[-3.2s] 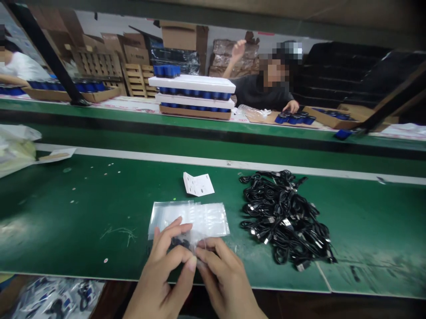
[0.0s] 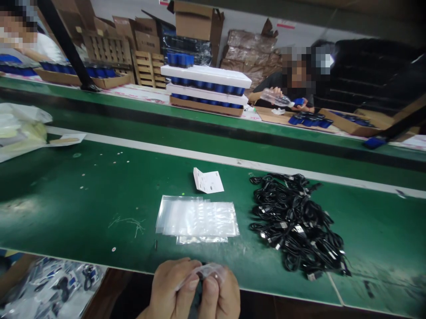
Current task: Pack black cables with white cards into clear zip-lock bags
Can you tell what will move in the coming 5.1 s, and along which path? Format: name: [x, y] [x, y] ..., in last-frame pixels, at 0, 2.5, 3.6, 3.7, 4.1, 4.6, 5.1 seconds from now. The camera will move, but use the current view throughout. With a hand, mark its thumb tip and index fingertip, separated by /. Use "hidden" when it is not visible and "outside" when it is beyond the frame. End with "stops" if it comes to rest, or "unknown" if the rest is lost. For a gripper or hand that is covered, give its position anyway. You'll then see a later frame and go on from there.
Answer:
clear zip-lock bag: hidden [189, 225] [188, 261] [187, 261] [182, 256] [181, 253] [169, 245]
left hand: [193, 274]/[206, 267] [64, 294]/[71, 302] [178, 299]/[186, 271] [180, 300]/[185, 264] [187, 267]/[191, 277] [185, 261]/[190, 266] [189, 257]/[182, 281]

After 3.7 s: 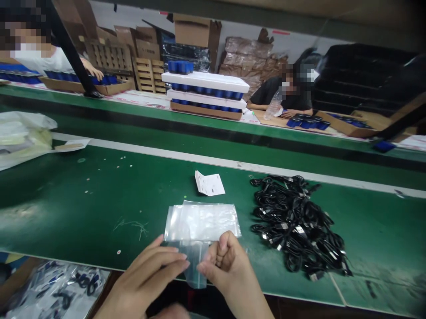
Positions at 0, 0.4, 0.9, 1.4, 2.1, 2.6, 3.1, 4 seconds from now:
clear zip-lock bag: [192, 262] [186, 257] [186, 255] [174, 247] [166, 233] [171, 233] [163, 218] [164, 221]
white folded card: hidden hidden hidden hidden [205, 184] [208, 183] [183, 249] [181, 264]
left hand: [185, 301]/[190, 264] [191, 268]/[196, 278] [190, 262]/[194, 268] [193, 258]/[186, 282] [173, 244]/[163, 268] [174, 244]/[163, 269] [157, 225]/[165, 234] [157, 229]/[162, 241]
right hand: [197, 263]/[220, 254] [186, 270]/[204, 262] [197, 269]/[192, 252] [201, 261]/[193, 271] [200, 191]/[207, 182] [202, 176]/[203, 176] [194, 258]/[184, 265] [185, 277]/[181, 300]

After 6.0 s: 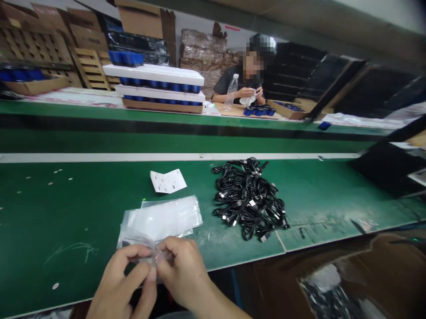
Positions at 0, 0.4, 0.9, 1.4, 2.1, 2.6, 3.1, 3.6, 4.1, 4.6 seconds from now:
clear zip-lock bag: [140, 244] [149, 237] [150, 244] [150, 242] [155, 240] [158, 274] [149, 281] [159, 287] [158, 278] [158, 279]
white folded card: [140, 244] [146, 234] [148, 239] [145, 237] [150, 233] [157, 276] [148, 284] [159, 294] [158, 283] hidden
coiled black USB cable: hidden [250, 217] [234, 218] [163, 251] [159, 248] [152, 277] [146, 280] [162, 291] [158, 280] hidden
left hand: [151, 270]/[156, 274] [154, 248]/[157, 249] [157, 247]/[156, 264] [156, 260]/[160, 266] [157, 271]/[161, 283] [174, 294]/[165, 253] [157, 257]/[149, 280] [149, 259]/[152, 278] [148, 259]/[152, 268] [155, 276]/[162, 276]
right hand: [159, 260]/[148, 266] [235, 209]/[240, 212] [232, 211]/[228, 217] [169, 261]/[157, 263] [168, 259]/[163, 267] [169, 265]/[167, 275] [167, 273]/[166, 267] [178, 251]/[183, 269] [174, 253]/[174, 268] [163, 271]/[160, 289]

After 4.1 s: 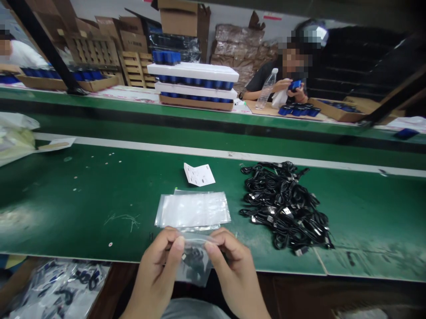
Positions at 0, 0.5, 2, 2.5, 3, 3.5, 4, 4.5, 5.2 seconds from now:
clear zip-lock bag: [193, 260] [192, 261] [151, 284] hidden hidden hidden hidden hidden hidden
white folded card: [193, 264] hidden [149, 288] hidden hidden hidden hidden hidden hidden
coiled black USB cable: [193, 261] hidden [148, 286] hidden hidden hidden hidden hidden hidden
clear zip-lock bag: hidden hidden hidden [187, 213] [199, 230] [199, 217] [191, 230] [186, 239] [182, 231]
left hand: [185, 241]/[186, 249] [191, 257]/[196, 260] [146, 248]/[150, 270] unknown
right hand: [208, 241]/[207, 255] [197, 255]/[193, 271] [176, 259]/[177, 264] [208, 200]/[211, 206] [215, 204]/[212, 196] [217, 211]/[218, 201] [203, 235]/[216, 229] [189, 252]/[192, 238] [195, 245]/[184, 228]

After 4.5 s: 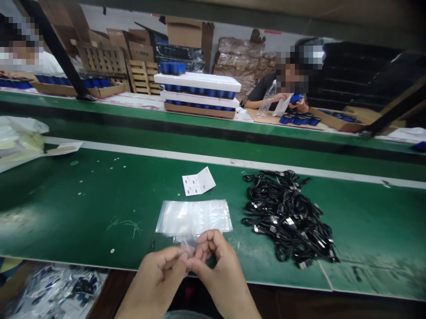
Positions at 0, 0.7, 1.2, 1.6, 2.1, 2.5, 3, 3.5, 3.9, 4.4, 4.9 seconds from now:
clear zip-lock bag: [188, 247] [184, 239] [181, 230] [172, 218] [173, 218] [172, 213] [153, 205] [157, 206] [168, 213] [177, 216] [179, 221]
white folded card: hidden hidden hidden [193, 178] [194, 180] [206, 176] [173, 253] [188, 252] [186, 248] [194, 251] [198, 242]
left hand: [192, 256]/[198, 264] [188, 248]/[188, 262] [176, 243]/[171, 260] [174, 237]/[169, 255] [176, 240]/[169, 256] [170, 226]/[171, 239] [153, 218]/[159, 229] [155, 218]/[157, 234] [168, 233]/[173, 244] [177, 235]/[179, 257] [186, 244]/[187, 260]
right hand: [191, 261]/[195, 247] [197, 254]/[186, 236] [204, 230]/[202, 243] [179, 183]/[194, 169] [187, 178]/[193, 172] [209, 177]/[209, 186] [179, 259]/[173, 255] [187, 263]/[179, 269] [197, 256]/[188, 244] [197, 258]/[190, 238] [201, 245]/[194, 233]

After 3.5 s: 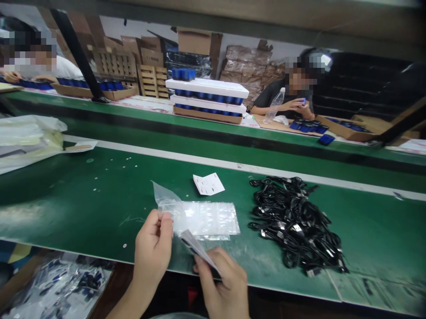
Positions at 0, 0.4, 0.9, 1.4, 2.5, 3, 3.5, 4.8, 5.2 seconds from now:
clear zip-lock bag: [168, 204] [179, 211] [189, 215] [189, 220] [205, 233] [202, 244] [203, 228] [200, 222] [205, 228]
white folded card: [198, 250] [198, 246] [205, 249] [209, 240] [204, 235] [202, 245] [202, 226] [198, 219] [201, 223]
left hand: [168, 215]/[169, 231] [180, 230]/[184, 241] [189, 232]/[190, 253] [197, 242]/[197, 258] [206, 266]/[208, 281] [206, 269]/[213, 279] [208, 251]/[208, 259] [204, 239]/[208, 242] [209, 255]/[214, 261]
right hand: [197, 260]/[190, 266] [208, 254]/[199, 242] [209, 255]/[201, 236] [211, 243]/[204, 232] [223, 253]/[228, 250] [216, 248]/[208, 248] [253, 237]/[245, 226] [228, 256]/[212, 250] [221, 264]/[209, 246]

